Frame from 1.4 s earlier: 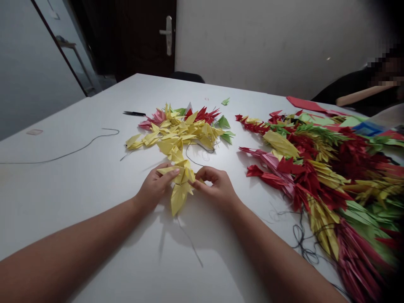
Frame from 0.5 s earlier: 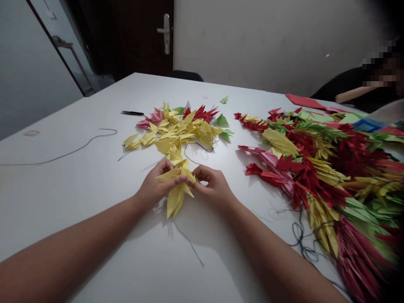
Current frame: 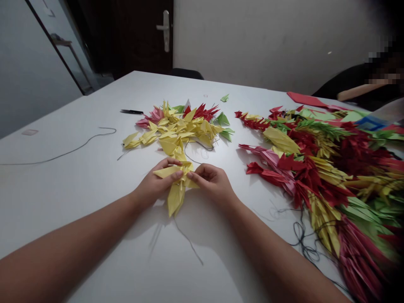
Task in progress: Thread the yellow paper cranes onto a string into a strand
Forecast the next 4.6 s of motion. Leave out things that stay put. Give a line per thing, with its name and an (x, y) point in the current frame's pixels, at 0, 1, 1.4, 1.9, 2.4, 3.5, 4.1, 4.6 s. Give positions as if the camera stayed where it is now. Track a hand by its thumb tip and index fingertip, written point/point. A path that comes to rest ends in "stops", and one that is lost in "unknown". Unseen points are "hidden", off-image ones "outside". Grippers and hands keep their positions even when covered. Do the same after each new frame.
strand of yellow paper cranes: (177, 176) (178, 176) (179, 170) (179, 170) (179, 171) (183, 166) (185, 166) (186, 166)
left hand: (183, 171)/(179, 166) (185, 180)/(186, 168) (184, 168)/(181, 161) (183, 168)/(180, 162) (179, 168)/(176, 164) (190, 199)/(182, 187) (178, 179)/(174, 188) (188, 209)/(189, 208)
right hand: (185, 176)/(196, 181) (187, 179)/(195, 182) (176, 207)/(183, 194) (170, 211)/(180, 202) (190, 202)/(187, 202) (185, 186)/(193, 181) (195, 180)/(199, 178) (198, 179)/(197, 177)

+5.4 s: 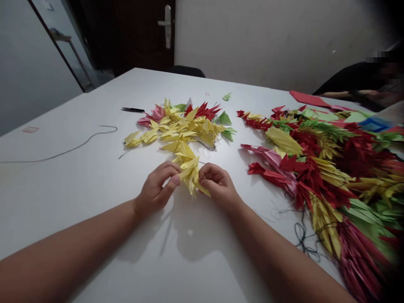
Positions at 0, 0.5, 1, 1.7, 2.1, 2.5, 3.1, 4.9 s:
strand of yellow paper cranes: (188, 168) (189, 172) (187, 171) (185, 172) (185, 172) (184, 170) (182, 166) (207, 187)
left hand: (179, 176)/(179, 185) (191, 186)/(182, 179) (184, 178)/(181, 184) (179, 172)/(176, 176) (179, 173)/(177, 176) (178, 169)/(176, 174) (177, 165)/(176, 168) (164, 153)/(165, 155)
right hand: (197, 182)/(200, 180) (196, 187)/(200, 183) (194, 185)/(198, 184) (188, 181)/(200, 182) (187, 178)/(199, 183) (190, 178)/(197, 181) (191, 182)/(196, 179) (303, 169)/(295, 174)

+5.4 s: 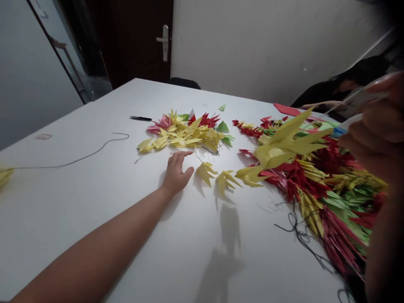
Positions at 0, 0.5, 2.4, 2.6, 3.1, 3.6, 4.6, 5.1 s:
strand of yellow paper cranes: (236, 184) (245, 186) (188, 181) (189, 189) (191, 187) (192, 181) (187, 176) (185, 175)
left hand: (191, 168)/(192, 156) (215, 179)/(203, 175) (143, 181)/(144, 182) (140, 182)/(140, 188) (143, 185)/(141, 193) (137, 177)/(140, 178) (138, 166)/(140, 163) (149, 179)/(134, 161)

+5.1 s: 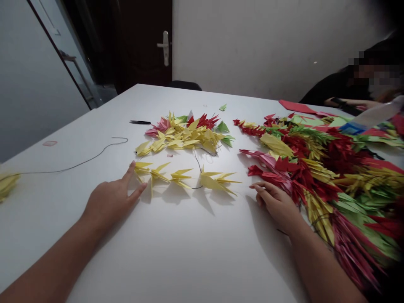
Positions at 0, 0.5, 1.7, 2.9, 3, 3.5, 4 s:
left hand: (144, 182)/(130, 165) (164, 189)/(155, 165) (235, 200)/(224, 168) (174, 186)/(162, 161) (179, 191)/(171, 166) (218, 188)/(204, 165) (236, 191)/(221, 159)

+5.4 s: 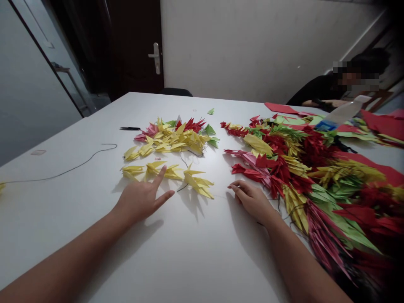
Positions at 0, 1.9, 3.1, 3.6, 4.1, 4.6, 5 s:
strand of yellow paper cranes: (172, 174) (199, 183) (194, 177) (190, 175) (185, 176) stops
left hand: (173, 189)/(164, 167) (160, 179)/(165, 169) (153, 174)/(155, 172) (162, 179)/(176, 170) (163, 193)/(166, 170) (167, 173)/(159, 177) (162, 165)/(166, 155)
right hand: (232, 186)/(228, 189) (250, 172)/(249, 177) (248, 171)/(248, 175) (244, 172)/(244, 176) (248, 172)/(248, 175) (226, 179)/(230, 165) (223, 184)/(223, 184)

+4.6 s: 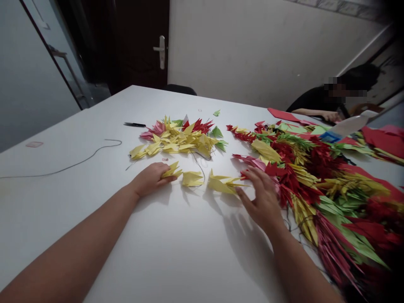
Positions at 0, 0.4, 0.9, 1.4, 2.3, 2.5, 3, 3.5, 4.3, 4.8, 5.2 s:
strand of yellow paper cranes: (193, 179) (192, 179) (192, 179) (192, 183) (193, 185) (192, 184) (190, 183) (192, 188) (195, 190) (190, 187) (186, 185)
left hand: (177, 177)/(168, 179) (171, 168)/(175, 157) (193, 186)/(192, 168) (194, 187)/(194, 177) (197, 191)/(191, 184) (189, 189)/(187, 183) (188, 177)/(184, 181) (191, 185)/(191, 178) (196, 189)/(194, 177) (164, 188)/(170, 175) (163, 186)/(165, 178)
right hand: (239, 187)/(243, 172) (234, 191)/(234, 190) (227, 193)/(226, 190) (231, 192)/(231, 195) (220, 186)/(216, 188) (214, 191)/(208, 192) (217, 190)/(218, 196) (213, 187)/(218, 197) (216, 187)/(212, 182) (179, 191)/(175, 178) (184, 190)/(182, 186)

